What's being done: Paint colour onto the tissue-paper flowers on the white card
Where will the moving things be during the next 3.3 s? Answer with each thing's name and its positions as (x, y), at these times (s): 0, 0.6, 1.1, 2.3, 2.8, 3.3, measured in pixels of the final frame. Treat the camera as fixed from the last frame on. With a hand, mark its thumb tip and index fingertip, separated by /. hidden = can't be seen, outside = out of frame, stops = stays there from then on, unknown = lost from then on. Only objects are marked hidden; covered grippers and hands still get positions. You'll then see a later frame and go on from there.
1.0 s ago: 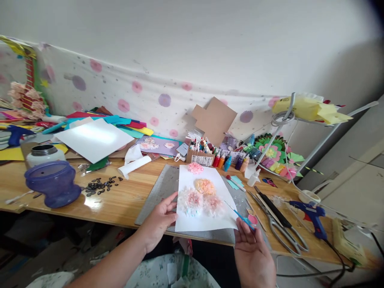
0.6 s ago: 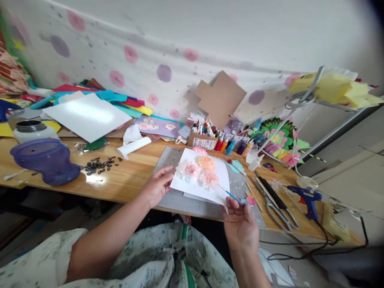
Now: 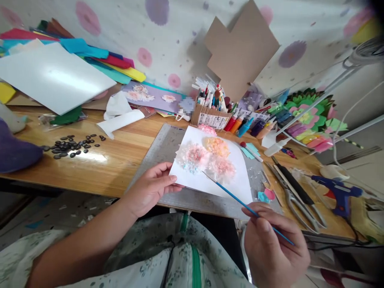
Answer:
thin blue paintbrush: (245, 206) (238, 201) (239, 204) (226, 201) (223, 198) (222, 200)
left hand: (180, 176)/(181, 169) (180, 179)/(186, 167) stops
right hand: (260, 220)/(265, 220) (246, 213)/(249, 209) (249, 214)/(249, 211) (234, 209)/(233, 205) (230, 205)/(229, 203) (232, 210)/(229, 205)

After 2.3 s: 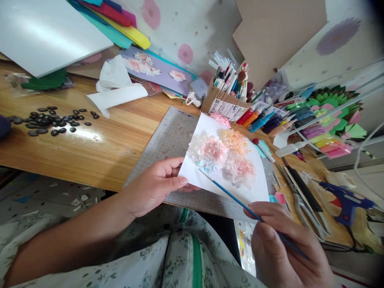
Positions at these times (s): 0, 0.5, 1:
right hand: (261, 222)/(264, 219) (256, 217)/(255, 215) (259, 224)/(260, 220)

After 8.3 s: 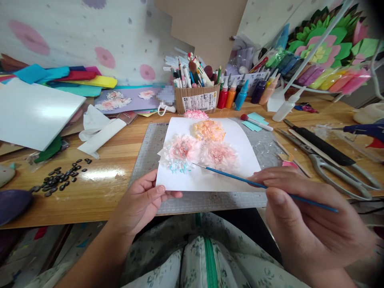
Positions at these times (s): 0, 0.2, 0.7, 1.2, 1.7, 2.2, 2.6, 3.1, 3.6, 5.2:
thin blue paintbrush: (262, 186) (268, 188) (262, 188) (276, 189) (262, 189) (316, 195) (381, 188) outside (275, 193) hidden
left hand: (170, 185)/(175, 173) (170, 186)/(175, 173) (169, 184)/(174, 172) (169, 184)/(173, 171) (169, 184)/(173, 170) (171, 183)/(174, 171) (172, 181)/(169, 169) (170, 180)/(168, 162) (169, 183)/(169, 163) (170, 182)/(171, 164)
right hand: (261, 192)/(266, 184) (264, 194)/(269, 188) (263, 196)/(270, 192) (270, 194)/(277, 188) (265, 199)/(270, 194) (329, 198)/(341, 196) outside outside (276, 194)/(280, 192) unknown

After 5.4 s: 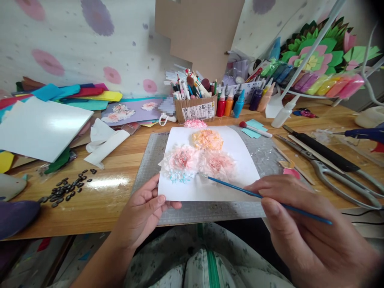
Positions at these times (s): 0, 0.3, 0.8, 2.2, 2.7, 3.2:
thin blue paintbrush: (262, 197) (262, 199) hidden (266, 209) (258, 206) (267, 209)

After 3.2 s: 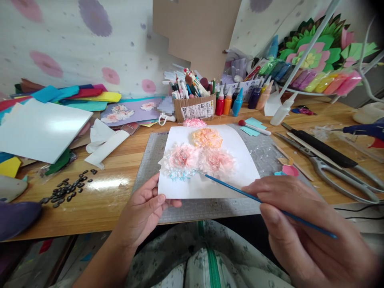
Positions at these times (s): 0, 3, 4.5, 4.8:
white card with tissue-paper flowers: (204, 158) (199, 162) (197, 163) (195, 162)
thin blue paintbrush: (264, 202) outside (301, 152) (225, 148)
left hand: (170, 192)/(171, 171) (167, 193)/(158, 168) (152, 165)/(154, 152) (152, 166)/(155, 153)

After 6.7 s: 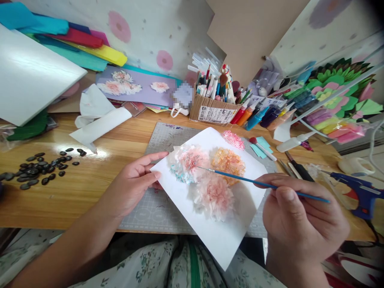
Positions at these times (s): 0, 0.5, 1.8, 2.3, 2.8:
white card with tissue-paper flowers: (212, 179) (212, 179) (210, 180) (210, 178) (217, 185)
thin blue paintbrush: (262, 184) (259, 187) (264, 192) (329, 198) outside
left hand: (167, 172)/(168, 155) (168, 172)/(168, 154) (168, 171)/(167, 154) (163, 173)/(158, 153) (190, 201)/(172, 178)
right hand: (281, 189)/(282, 188) (268, 190)/(272, 185) (276, 195)/(279, 193) (340, 198)/(353, 202) outside

